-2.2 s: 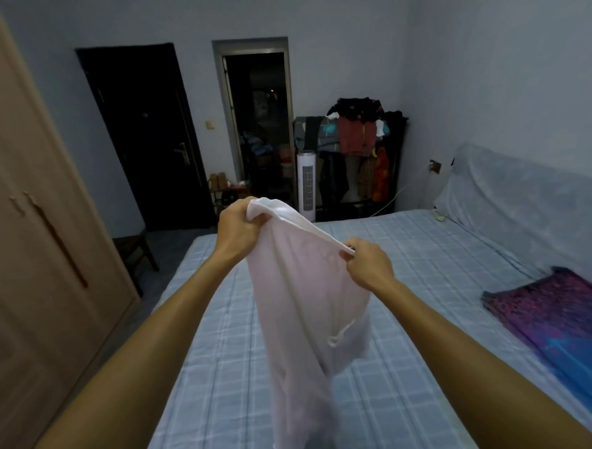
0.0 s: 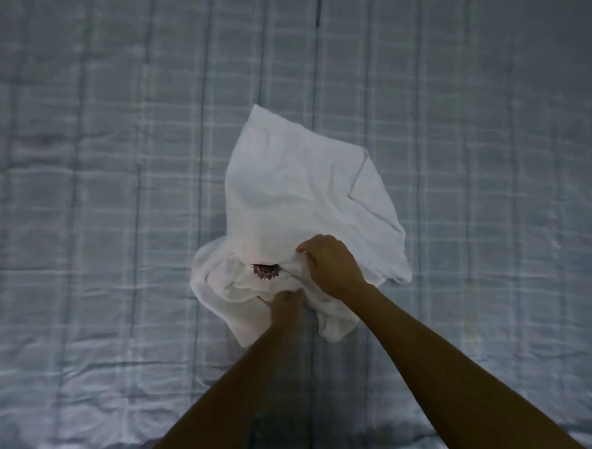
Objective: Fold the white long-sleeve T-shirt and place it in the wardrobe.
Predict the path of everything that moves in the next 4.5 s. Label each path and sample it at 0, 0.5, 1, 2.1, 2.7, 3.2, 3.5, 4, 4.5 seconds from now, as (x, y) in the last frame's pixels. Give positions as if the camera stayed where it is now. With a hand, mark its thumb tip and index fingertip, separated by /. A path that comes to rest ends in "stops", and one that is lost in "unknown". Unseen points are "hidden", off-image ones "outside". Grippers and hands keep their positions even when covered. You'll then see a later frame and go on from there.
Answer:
white long-sleeve T-shirt: (298, 218) (303, 220) (296, 211) (49, 323) (127, 375) outside hidden hidden hidden
right hand: (308, 255)/(300, 252) (268, 289)/(278, 292) (277, 252)/(271, 249) unknown

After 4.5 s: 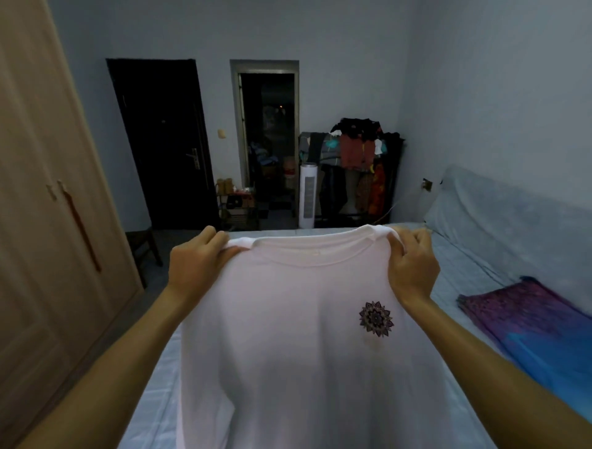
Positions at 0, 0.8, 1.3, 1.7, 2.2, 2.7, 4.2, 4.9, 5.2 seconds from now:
white long-sleeve T-shirt: (305, 356) (315, 342) (309, 399) (309, 399) (310, 383) (312, 364) (309, 364) (307, 373) (309, 373)
left hand: (236, 239)/(221, 245) (288, 255)/(282, 257) (301, 328)/(294, 323) (289, 320)/(285, 320) (275, 317)/(275, 315) (297, 322)/(291, 313) (219, 395)/(216, 396) outside/(276, 420) (261, 438)/(275, 417)
right hand: (396, 231)/(393, 230) (358, 265)/(358, 265) (334, 329)/(336, 326) (334, 334)/(338, 331) (346, 328)/(345, 319) (326, 327)/(330, 320) (294, 401)/(298, 392) (325, 448)/(333, 428) outside/(348, 439)

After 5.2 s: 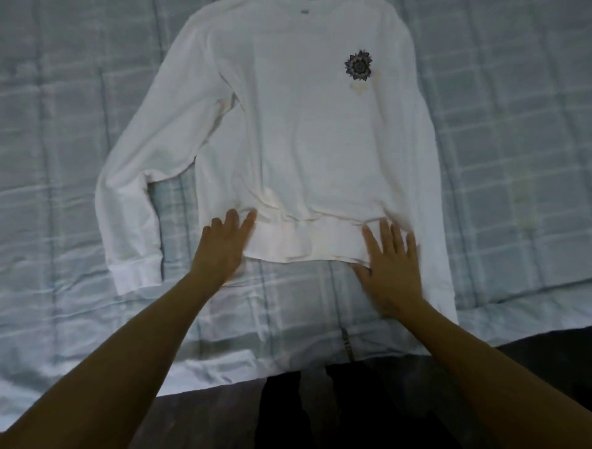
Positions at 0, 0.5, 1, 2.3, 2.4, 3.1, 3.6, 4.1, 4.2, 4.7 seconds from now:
white long-sleeve T-shirt: (301, 134) (285, 155) (288, 155) (333, 140) (323, 138) (271, 152) (275, 150) (269, 151) (272, 153) (288, 155)
left hand: (228, 244)/(247, 213) (186, 285)/(203, 264) (289, 213)/(288, 197) (410, 174)/(398, 152) (377, 156)/(370, 149) (277, 224)/(262, 203) (247, 221)/(225, 216) (123, 218)/(87, 213) (129, 222)/(100, 219) (323, 232)/(334, 212)
right hand: (355, 260)/(369, 229) (391, 314)/(376, 268) (364, 250)/(370, 226) (468, 210)/(457, 210) (410, 186)/(406, 178) (284, 236)/(283, 226) (232, 247)/(258, 220) (218, 234)/(237, 195) (219, 228)/(235, 192) (333, 227)/(348, 206)

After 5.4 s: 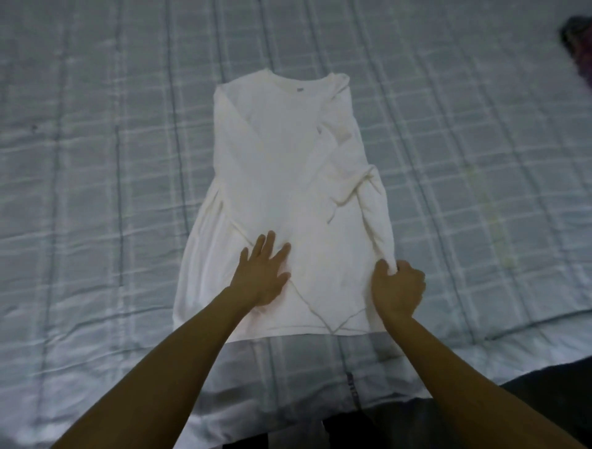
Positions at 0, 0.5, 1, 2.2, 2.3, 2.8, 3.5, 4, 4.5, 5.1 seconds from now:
white long-sleeve T-shirt: (289, 204) (272, 205) (290, 201) (301, 202) (298, 200) (299, 203) (303, 185) (303, 168) (302, 159) (300, 186)
left hand: (289, 268)/(286, 238) (199, 283)/(179, 269) (280, 261)/(282, 231) (240, 261)/(247, 261) (242, 255)/(251, 247) (297, 322)/(300, 299) (307, 149)/(302, 144) (314, 99)/(306, 108) (286, 67)/(288, 81) (293, 159)/(294, 154)
right hand: (386, 260)/(392, 267) (272, 305)/(277, 282) (301, 306)/(300, 299) (307, 269)/(305, 252) (282, 287)/(282, 268) (335, 276)/(322, 272) (330, 158)/(338, 151) (335, 99)/(334, 109) (304, 125)/(309, 113) (320, 179)/(320, 171)

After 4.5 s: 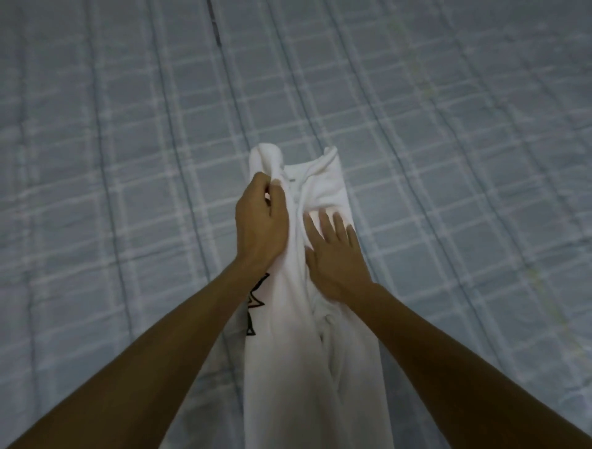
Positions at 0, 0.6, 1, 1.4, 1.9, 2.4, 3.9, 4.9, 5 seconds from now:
white long-sleeve T-shirt: (310, 310) (313, 360) (313, 360) (312, 335) (312, 376) (315, 319) (315, 319) (320, 334) (310, 350)
left hand: (271, 180)/(276, 199) (299, 334)/(298, 305) outside outside outside outside (327, 423)/(323, 333) (296, 423)/(299, 367) (277, 440)/(285, 386)
right hand: (305, 245)/(307, 214) (344, 354)/(337, 321) outside outside outside outside (307, 422)/(340, 334) (332, 428)/(324, 373) (322, 448)/(313, 393)

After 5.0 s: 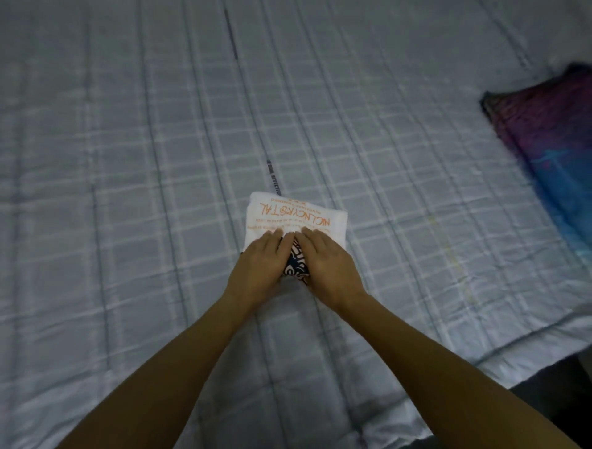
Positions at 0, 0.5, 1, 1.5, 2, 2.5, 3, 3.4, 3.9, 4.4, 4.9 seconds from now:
white long-sleeve T-shirt: (295, 238) (285, 270) (284, 252) (282, 216) hidden hidden hidden hidden hidden hidden hidden
left hand: (275, 276)/(283, 241) (273, 332)/(277, 281) (264, 302)/(277, 252) (245, 250)/(269, 199) unknown
right hand: (303, 277)/(300, 240) (292, 322)/(289, 278) (305, 278)/(292, 253) (298, 226)/(286, 194) unknown

